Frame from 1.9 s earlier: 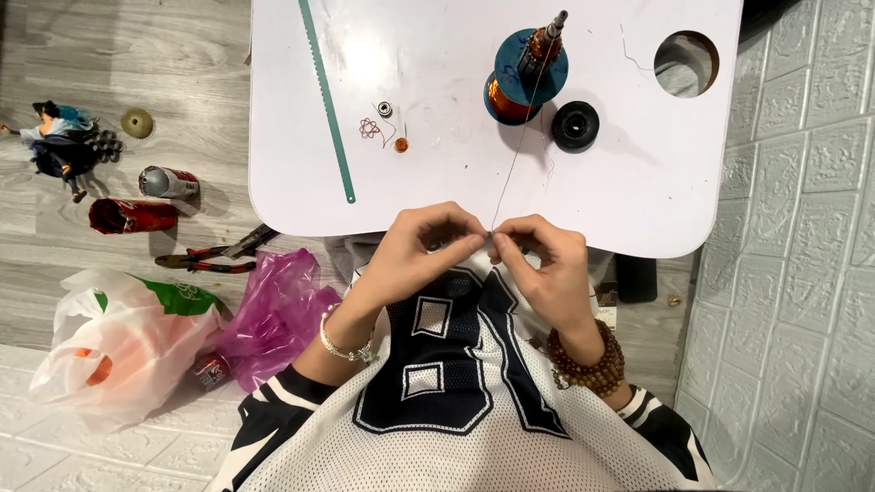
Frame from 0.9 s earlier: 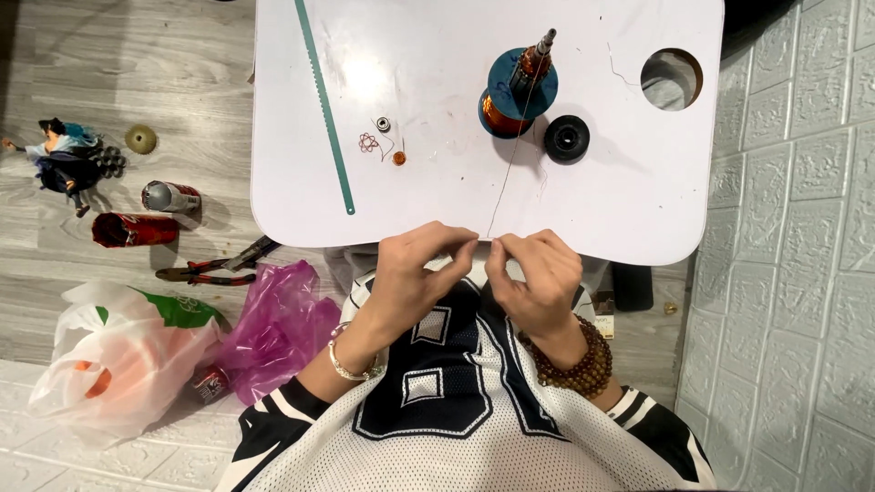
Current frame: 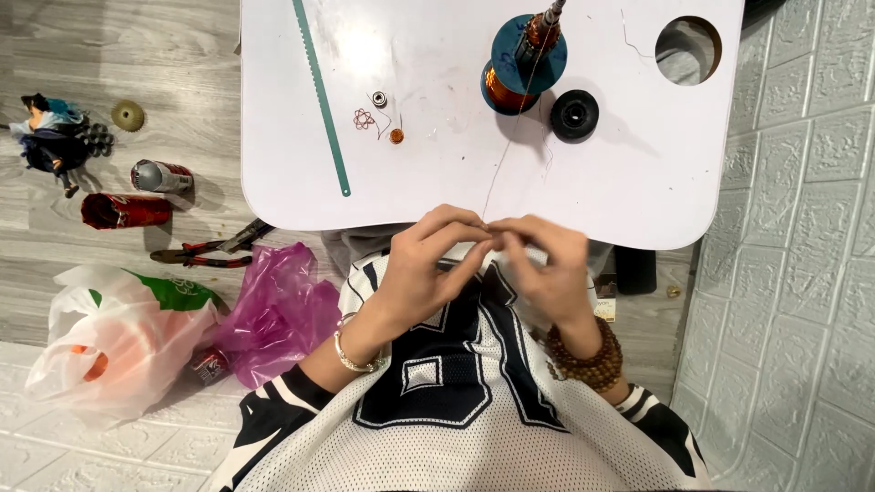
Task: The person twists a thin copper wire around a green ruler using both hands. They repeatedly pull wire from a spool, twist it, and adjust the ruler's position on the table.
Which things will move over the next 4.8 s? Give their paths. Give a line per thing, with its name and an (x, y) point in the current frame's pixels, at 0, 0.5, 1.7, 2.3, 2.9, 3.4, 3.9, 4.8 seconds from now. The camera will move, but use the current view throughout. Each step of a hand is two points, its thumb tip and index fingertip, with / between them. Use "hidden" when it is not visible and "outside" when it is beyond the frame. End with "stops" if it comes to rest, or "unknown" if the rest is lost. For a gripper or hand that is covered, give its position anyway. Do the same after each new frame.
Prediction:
left hand: (488, 241)/(488, 239) (474, 239)/(475, 236) (481, 224)/(481, 219) (489, 251)/(493, 249) (483, 246)/(481, 241) (483, 235)/(491, 224) (469, 228)/(474, 226) (472, 206)/(483, 208)
right hand: (502, 229)/(490, 227) (485, 234)/(484, 240) (499, 232)/(499, 248) (484, 234)/(475, 239) (481, 236)/(481, 238) (496, 239)/(495, 253) (506, 236)/(504, 250) (488, 241)/(487, 250)

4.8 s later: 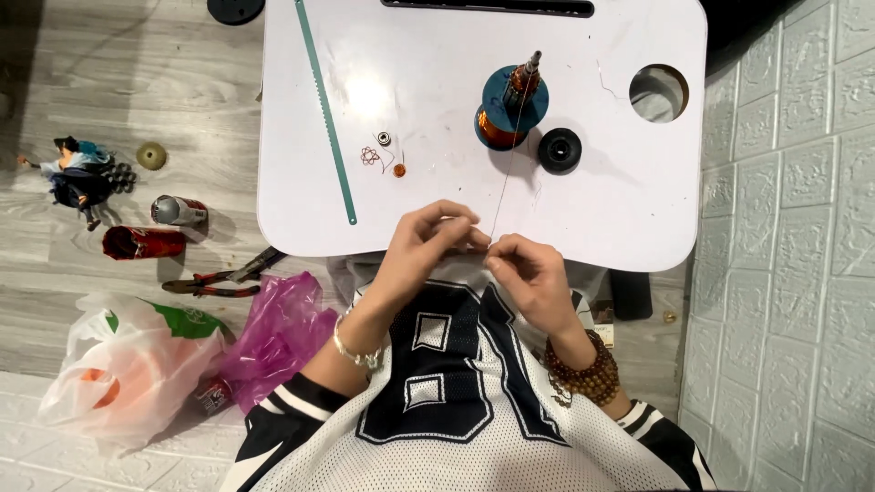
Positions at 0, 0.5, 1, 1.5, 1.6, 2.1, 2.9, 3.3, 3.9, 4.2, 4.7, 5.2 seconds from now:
blue spool of copper wire with motor armature on top: (511, 107) (511, 107) (511, 107) (495, 93) (495, 86) (501, 90) (501, 90) (501, 90) (508, 84) (510, 85) (510, 96) (510, 96)
thin copper wire strand: (499, 206) (489, 214) (476, 199) (479, 199) (476, 197) (463, 189) (450, 144) (450, 89) (460, 103) (465, 109) (471, 119) (459, 142)
left hand: (471, 228)/(482, 230) (489, 253)/(489, 247) (475, 251)/(475, 251) (472, 250)/(473, 246) (469, 246)/(469, 243) (466, 227)/(466, 221) (464, 199)/(466, 200) (488, 157)/(489, 158) (509, 141)/(509, 140) (508, 140)/(508, 140) (488, 180)/(490, 178) (470, 193)/(469, 195)
right hand: (487, 260)/(486, 269) (493, 256)/(483, 259) (480, 136)/(549, 53) (486, 114)/(513, 62) (485, 111)/(509, 61) (486, 125)/(541, 54) (523, 158)/(532, 161) (541, 166)/(545, 169) (529, 177)/(535, 186) (522, 189)/(528, 202) (621, 187)/(625, 202) (580, 237)/(582, 251)

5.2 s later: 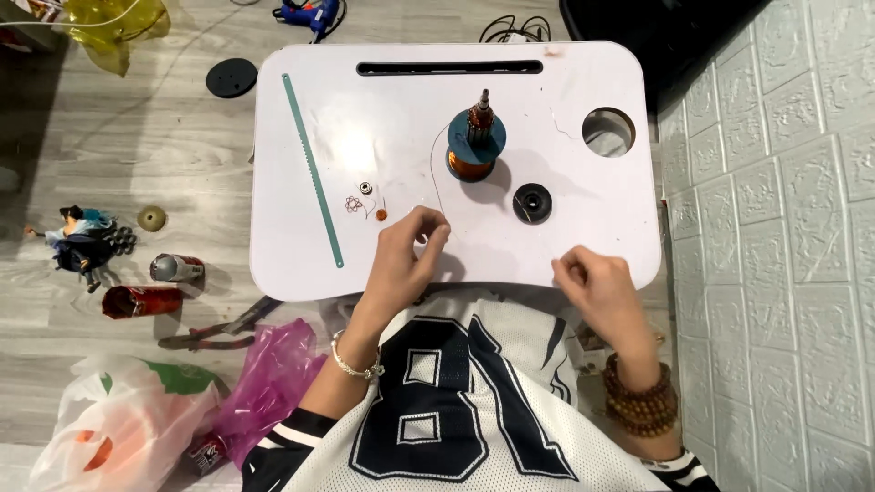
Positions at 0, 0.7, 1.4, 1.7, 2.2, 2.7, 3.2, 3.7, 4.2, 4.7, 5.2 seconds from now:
thin copper wire strand: (435, 180) (420, 195) (418, 187) (418, 184) (418, 183) (430, 109) (458, 70) (502, 133) (480, 163) stops
left hand: (447, 224)/(447, 226) (414, 242)/(416, 246) (423, 238)/(428, 240) (412, 232)/(417, 235) (396, 203)/(387, 187) (408, 109)/(405, 107) (461, 48)/(459, 39) (468, 176)/(464, 129) (469, 170)/(465, 137) (462, 171)/(466, 144) (469, 178)/(470, 119)
right hand: (555, 260)/(558, 273) (422, 226)/(433, 228) (408, 125)/(406, 110) (457, 243)/(445, 222) (523, 179)/(519, 166) (497, 99)/(491, 99) (454, 96)/(451, 98) (498, 141)/(499, 136) (485, 174)/(480, 174) (479, 176)/(479, 178) (487, 185)/(490, 183)

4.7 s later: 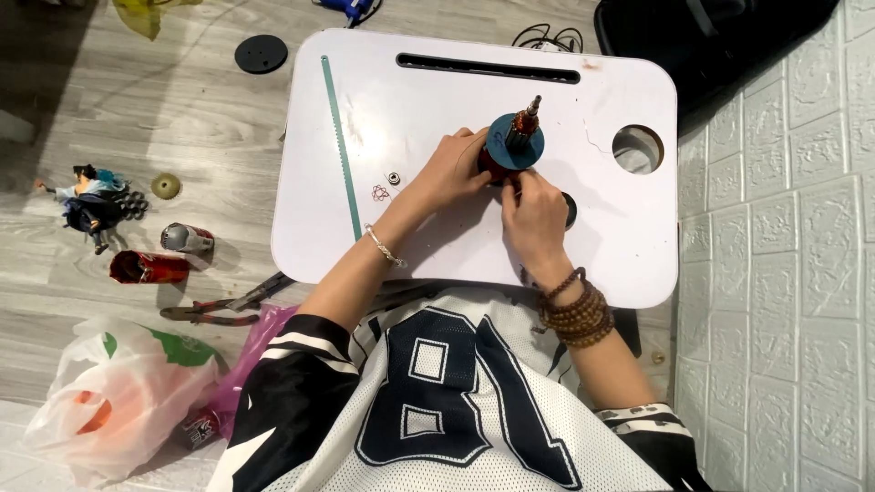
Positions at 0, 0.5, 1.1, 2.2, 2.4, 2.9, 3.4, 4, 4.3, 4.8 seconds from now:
thin copper wire strand: (515, 164) (514, 168) (513, 163) (532, 211) (552, 243) (532, 229) (527, 227) (526, 234) (523, 226) (505, 232)
left hand: (491, 174)/(497, 148) (496, 182)/(505, 123) (509, 178)/(494, 139) (497, 173)/(473, 125) (514, 231)/(515, 224) (527, 270)/(531, 266) (513, 268)/(528, 258) (497, 271)/(519, 265) (515, 269)/(528, 268) (500, 276)/(502, 277)
right hand: (509, 181)/(509, 183) (516, 191)/(518, 189) (516, 190)/(512, 183) (570, 211)/(548, 216) (589, 258)/(563, 263) (541, 266)/(539, 267) (534, 263)/(529, 263) (530, 271)/(525, 272) (522, 276)/(517, 274) (505, 289)/(495, 285)

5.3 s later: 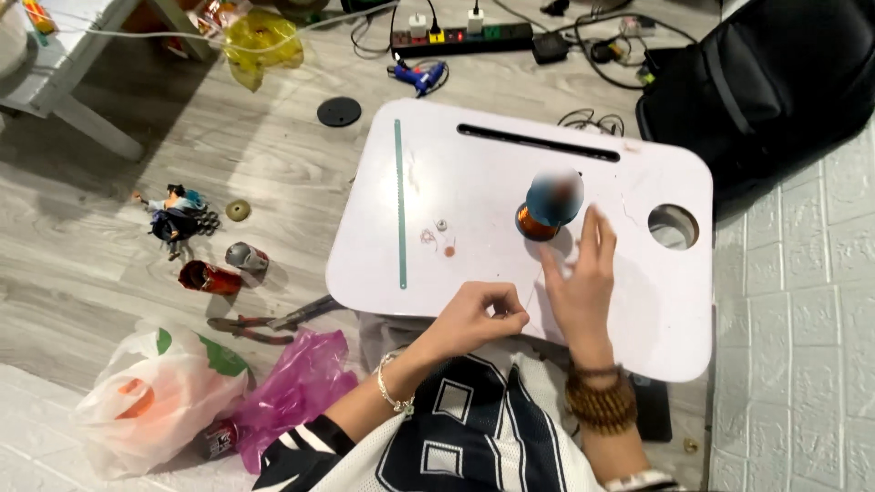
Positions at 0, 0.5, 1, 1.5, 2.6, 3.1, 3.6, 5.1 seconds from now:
thin copper wire strand: (532, 290) (527, 281) (532, 270) (539, 272) (536, 274) (538, 279) (532, 271) (533, 279)
left hand: (526, 320)/(519, 323) (513, 307)/(508, 311) (522, 301)/(517, 302) (513, 312)/(522, 304) (522, 316)/(528, 310) (527, 336)/(542, 313) (519, 304)/(538, 296) (522, 331)/(527, 332)
right hand: (543, 240)/(586, 206) (535, 215)/(571, 194) (528, 301)/(524, 292) (533, 301)/(526, 302) (535, 317)/(524, 314) (522, 318)/(510, 323) (542, 304)/(534, 303) (518, 311)/(505, 319)

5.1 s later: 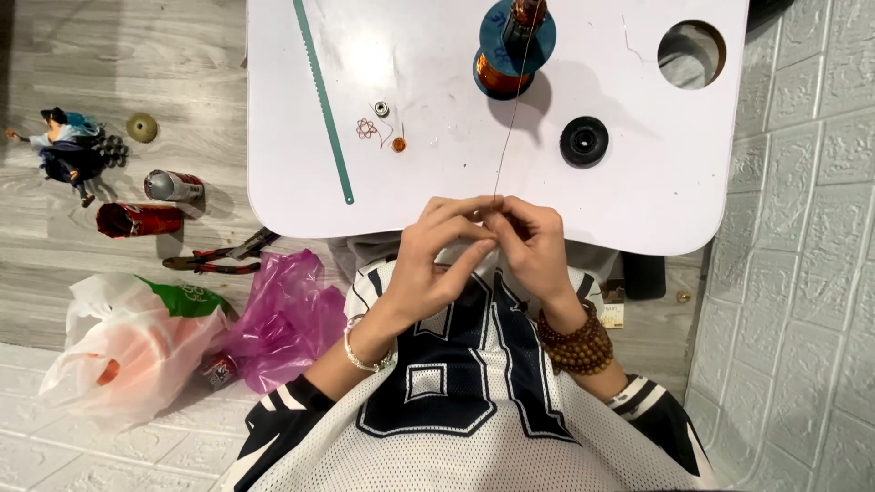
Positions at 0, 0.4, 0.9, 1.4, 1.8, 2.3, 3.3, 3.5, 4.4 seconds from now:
left hand: (492, 236)/(498, 236) (487, 223)/(491, 219) (480, 219)/(484, 203) (477, 220)/(485, 208) (471, 237)/(480, 229) (476, 232)/(481, 221) (486, 223)/(484, 225) (480, 223)/(481, 226) (495, 241)/(494, 237)
right hand: (486, 207)/(471, 221) (500, 204)/(483, 206) (492, 212)/(486, 216) (497, 221)/(493, 224) (505, 232)/(499, 232) (499, 218)/(490, 218) (504, 214)/(491, 217) (504, 218)/(492, 220) (495, 226)/(480, 221)

